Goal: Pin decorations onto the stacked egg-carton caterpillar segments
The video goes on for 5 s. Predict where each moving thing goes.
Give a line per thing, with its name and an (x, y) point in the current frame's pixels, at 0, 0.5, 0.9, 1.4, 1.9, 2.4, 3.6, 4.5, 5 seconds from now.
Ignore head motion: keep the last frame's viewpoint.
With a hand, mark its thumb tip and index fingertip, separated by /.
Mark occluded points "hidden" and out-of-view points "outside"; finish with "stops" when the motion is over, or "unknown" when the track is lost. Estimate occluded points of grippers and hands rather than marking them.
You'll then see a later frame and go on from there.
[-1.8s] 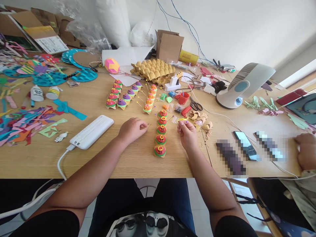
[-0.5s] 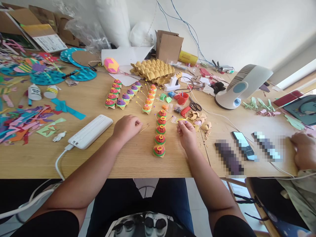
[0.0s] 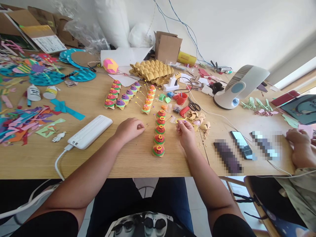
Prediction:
thin decorative pin: hidden hidden hidden hidden (174, 121) (173, 122) (167, 126) (161, 135) (168, 133)
left hand: (143, 129)/(142, 129) (141, 128)/(141, 130) (143, 126)/(142, 128) (124, 101)/(116, 95) (133, 100)/(132, 98) (129, 97)/(131, 97) (154, 123)/(158, 126) (161, 137)/(159, 145) (158, 135)/(154, 143)
right hand: (179, 120)/(178, 123) (178, 121)/(178, 123) (177, 120)/(177, 124) (177, 121)/(176, 123) (176, 121)/(176, 124) (175, 121)/(175, 124) (174, 125)/(178, 127) (162, 137)/(161, 137) (168, 132)/(169, 135)

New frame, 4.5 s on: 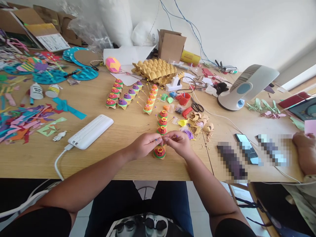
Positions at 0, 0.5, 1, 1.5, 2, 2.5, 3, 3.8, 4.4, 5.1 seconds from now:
thin decorative pin: (162, 137) (170, 135) (164, 137) (158, 138) (162, 135) hidden hidden (163, 137) hidden hidden
left hand: (162, 139)/(160, 147) (159, 137)/(155, 145) (154, 130)/(156, 134) (157, 139)/(157, 142) (159, 137)/(158, 140) (152, 132)/(153, 132) (151, 125)/(151, 126) (161, 135)/(160, 141) (143, 126)/(143, 128) (141, 130)/(142, 127)
right hand: (164, 139)/(162, 139) (170, 134)/(171, 137) (195, 119)/(199, 116) (159, 141)/(155, 140) (163, 137)/(164, 138) (180, 125)/(181, 129) (192, 119)/(195, 118) (164, 138)/(164, 139) (195, 117)/(195, 123) (188, 120)/(191, 122)

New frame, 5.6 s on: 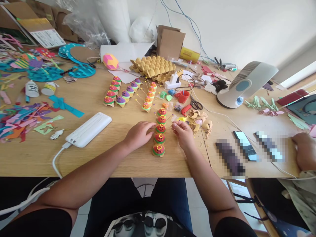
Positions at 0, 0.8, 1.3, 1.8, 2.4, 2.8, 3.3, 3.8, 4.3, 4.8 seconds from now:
thin decorative pin: (171, 122) (168, 126) stops
right hand: (173, 123)/(174, 124) (169, 124)/(173, 126) (168, 124)/(172, 126) (167, 125)/(171, 127) stops

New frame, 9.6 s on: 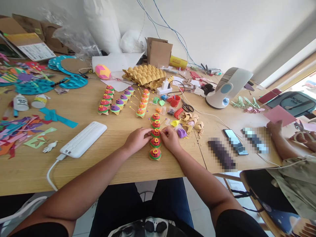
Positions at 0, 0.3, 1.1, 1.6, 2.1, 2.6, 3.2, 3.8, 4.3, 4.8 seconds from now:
small bag of purple clay: (181, 132) (181, 132) (181, 132) (181, 132) (181, 132) (181, 132) (181, 132) (177, 127) (186, 127) hidden
left hand: (152, 137)/(154, 131) (151, 137)/(154, 131) (151, 137)/(154, 131) (152, 137)/(153, 130) (149, 133)/(152, 127) (135, 120)/(136, 118) (138, 128)/(137, 130) stops
right hand: (161, 132)/(162, 134) (161, 131)/(163, 133) (160, 131)/(162, 132) (168, 129)/(168, 122) (196, 122)/(194, 119) (180, 129)/(180, 122) (180, 129)/(179, 124) (180, 128)/(178, 121) (184, 121)/(187, 118) unknown

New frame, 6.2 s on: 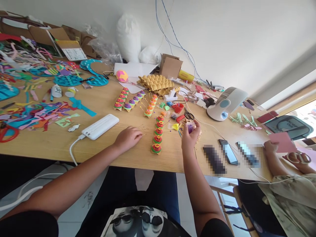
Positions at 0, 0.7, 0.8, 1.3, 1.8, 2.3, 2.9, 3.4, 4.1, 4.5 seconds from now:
small bag of purple clay: hidden (160, 154) (160, 155) (159, 155) (159, 154) (158, 157) (163, 153) (169, 154) (172, 150) (174, 147)
left hand: (141, 135)/(142, 135) (152, 150)/(154, 149) (153, 152)/(154, 151) (154, 154)/(157, 153) (152, 153)/(155, 152) (154, 156)/(153, 156) (146, 145)/(147, 145) (149, 147)/(149, 147) (150, 147)/(151, 147) (150, 147)/(152, 147)

